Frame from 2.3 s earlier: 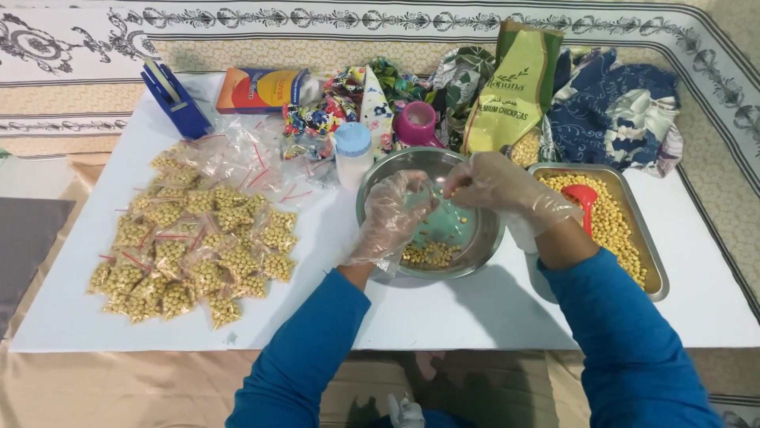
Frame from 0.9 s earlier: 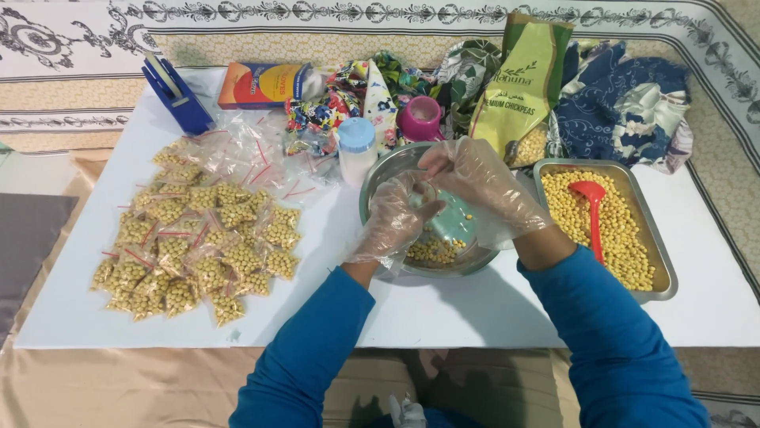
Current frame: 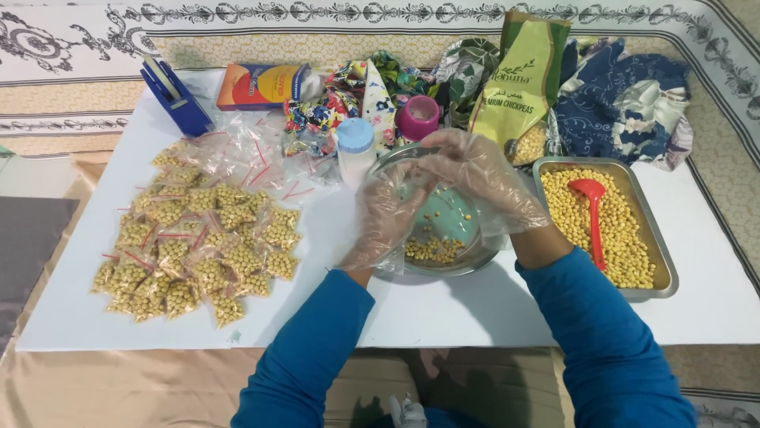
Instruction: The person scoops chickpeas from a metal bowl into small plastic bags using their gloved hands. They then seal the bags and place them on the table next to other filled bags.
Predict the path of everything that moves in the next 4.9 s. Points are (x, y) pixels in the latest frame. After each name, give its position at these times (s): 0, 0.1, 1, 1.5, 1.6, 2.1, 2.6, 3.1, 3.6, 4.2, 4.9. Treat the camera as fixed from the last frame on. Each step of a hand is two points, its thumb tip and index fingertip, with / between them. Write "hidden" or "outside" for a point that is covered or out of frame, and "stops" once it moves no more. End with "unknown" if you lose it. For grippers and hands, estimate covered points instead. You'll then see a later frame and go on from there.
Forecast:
left hand: (432, 184)/(421, 165) (425, 174)/(411, 155) (423, 178)/(407, 151) (427, 182)/(410, 154) (427, 181)/(410, 156) (434, 192)/(419, 166) (438, 193)/(422, 171) (438, 197)/(422, 173) (437, 200)/(423, 176) (442, 191)/(424, 167) (431, 186)/(417, 187)
right hand: (426, 166)/(417, 146) (438, 150)/(433, 139) (436, 220)/(446, 221) (414, 260)/(406, 242) (416, 259)/(410, 237) (442, 229)/(433, 225) (438, 179)/(422, 171) (431, 179)/(419, 168) (440, 175)/(419, 155) (427, 182)/(421, 161) (429, 190)/(424, 160)

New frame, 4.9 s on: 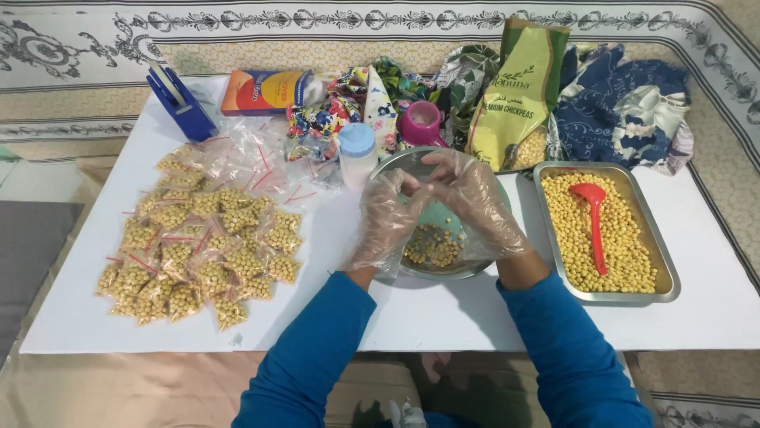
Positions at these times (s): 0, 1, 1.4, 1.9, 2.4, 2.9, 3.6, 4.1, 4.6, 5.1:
small clear plastic bag: (414, 194) (421, 193) (411, 193) (397, 186) (395, 186) (396, 187) (403, 191) (403, 192) (408, 200) (420, 203)
left hand: (430, 189)/(416, 190) (438, 213)/(437, 177) (428, 197)/(423, 170) (414, 176)/(396, 149) (412, 177)/(393, 146) (419, 183)/(397, 148) (425, 187)/(413, 159) (424, 190)/(416, 161) (421, 193)/(428, 176) (434, 209)/(434, 200)
right hand: (428, 193)/(423, 163) (431, 191)/(427, 165) (439, 180)/(431, 164) (433, 235)/(420, 235) (424, 230)/(410, 224) (421, 255)/(428, 238) (398, 259)/(408, 257) (407, 263)/(408, 254) (444, 208)/(435, 200) (435, 200)/(426, 190)

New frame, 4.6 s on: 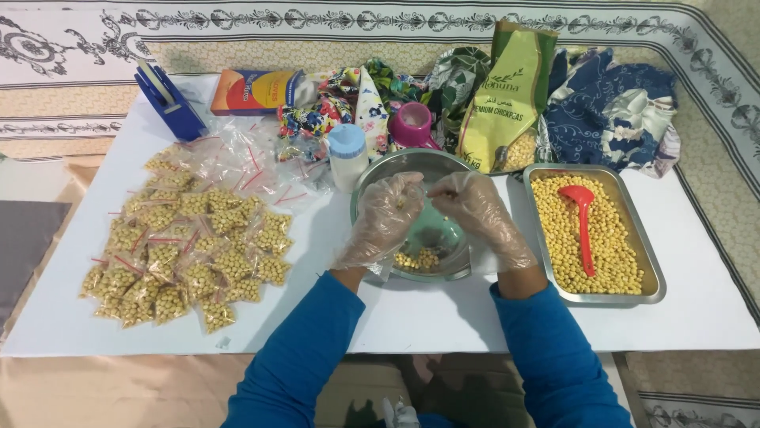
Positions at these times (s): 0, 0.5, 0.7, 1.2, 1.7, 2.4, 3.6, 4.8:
small clear plastic bag: (403, 200) (415, 203) (414, 203) (413, 203) (389, 187) (386, 183) (408, 203) (414, 206)
left hand: (415, 193)/(423, 176) (428, 208)/(429, 200) (426, 206)/(426, 199) (422, 211)/(425, 199) (401, 184)/(394, 154) (398, 181)/(386, 149) (417, 197)/(419, 185) (422, 208)/(423, 195)
right hand: (438, 208)/(430, 200) (430, 200)/(421, 189) (430, 197)/(420, 183) (434, 195)/(421, 178) (444, 257)/(431, 243) (390, 255)/(386, 239) (443, 208)/(433, 203) (423, 193)/(418, 179)

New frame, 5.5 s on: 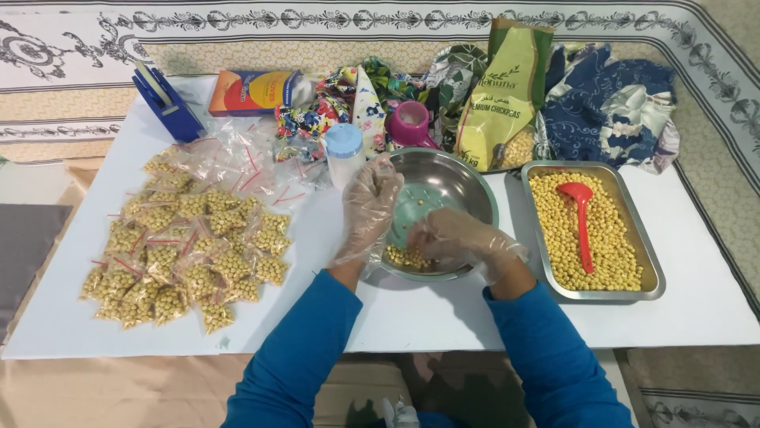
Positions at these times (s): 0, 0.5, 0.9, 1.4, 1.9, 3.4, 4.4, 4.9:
small clear plastic bag: (385, 184) (388, 185) (390, 184) (403, 202) (412, 207) (386, 184) (410, 202) (413, 208)
left hand: (399, 177)/(388, 156) (390, 169)/(386, 160) (403, 180)/(392, 158) (415, 200)/(417, 183) (417, 214)/(427, 207) (394, 171)/(389, 155) (425, 201)/(424, 186) (432, 212)/(430, 199)
right hand: (430, 251)/(415, 246) (404, 266)/(390, 241) (410, 261)/(400, 250) (438, 217)/(432, 209) (421, 203)/(419, 188) (390, 257)/(391, 241) (441, 213)/(435, 213) (440, 190)/(433, 185)

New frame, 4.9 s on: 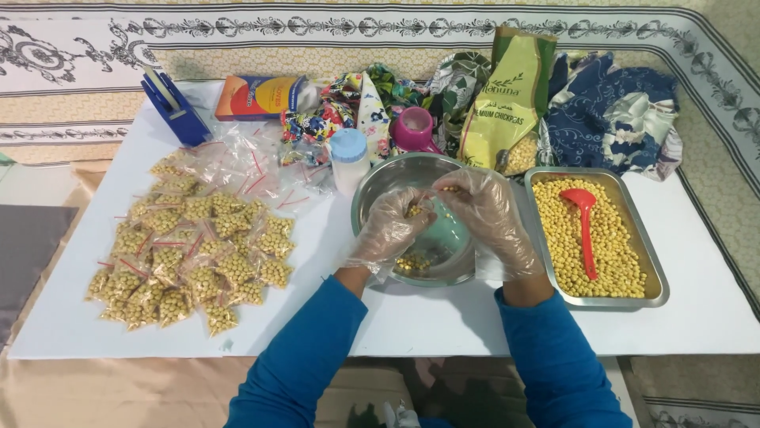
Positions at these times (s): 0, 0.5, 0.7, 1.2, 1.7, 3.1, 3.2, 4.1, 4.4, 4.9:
small clear plastic bag: (416, 209) (416, 209) (415, 208) (413, 202) (403, 188) (403, 190) (403, 191) (417, 209) (418, 208) (398, 188)
left hand: (435, 213)/(433, 201) (438, 212)/(431, 205) (437, 217)/(427, 208) (429, 207)/(424, 188) (419, 189)/(409, 170) (420, 191)/(409, 173) (422, 195)/(411, 175) (430, 209)/(428, 204) (431, 213)/(428, 202) (413, 187)/(407, 171)
right hand: (443, 192)/(435, 186) (435, 197)/(420, 187) (438, 196)/(421, 182) (438, 209)/(443, 201) (387, 266)/(394, 261) (408, 273)/(407, 265) (411, 266)/(410, 263) (437, 204)/(422, 193) (433, 205)/(421, 190) (443, 202)/(438, 191)

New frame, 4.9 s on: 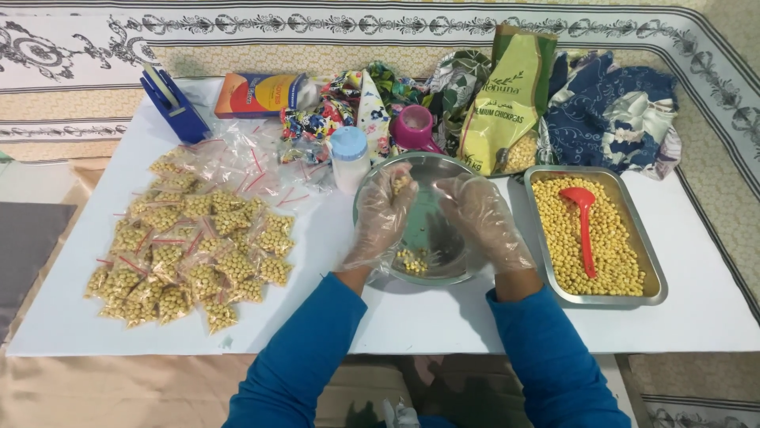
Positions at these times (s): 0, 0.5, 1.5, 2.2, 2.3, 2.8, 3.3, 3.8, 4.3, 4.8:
small clear plastic bag: (400, 185) (385, 179) (384, 180) (386, 181) (387, 180) (394, 181) (395, 183) (397, 182) (413, 203) (417, 208)
left hand: (415, 184)/(409, 168) (400, 175)/(393, 161) (399, 176)/(389, 159) (403, 181)/(385, 157) (406, 182)/(386, 156) (412, 187)/(392, 157) (412, 187)/(394, 157) (415, 188)/(397, 157) (428, 202)/(425, 188) (432, 215)/(427, 199)
right hand: (445, 200)/(439, 188) (418, 227)/(408, 223) (424, 266)/(408, 262) (404, 256)/(394, 241) (399, 259)/(389, 245) (415, 275)/(403, 271) (429, 271)/(421, 260) (407, 258)/(404, 253) (448, 212)/(437, 207) (437, 203)/(427, 188)

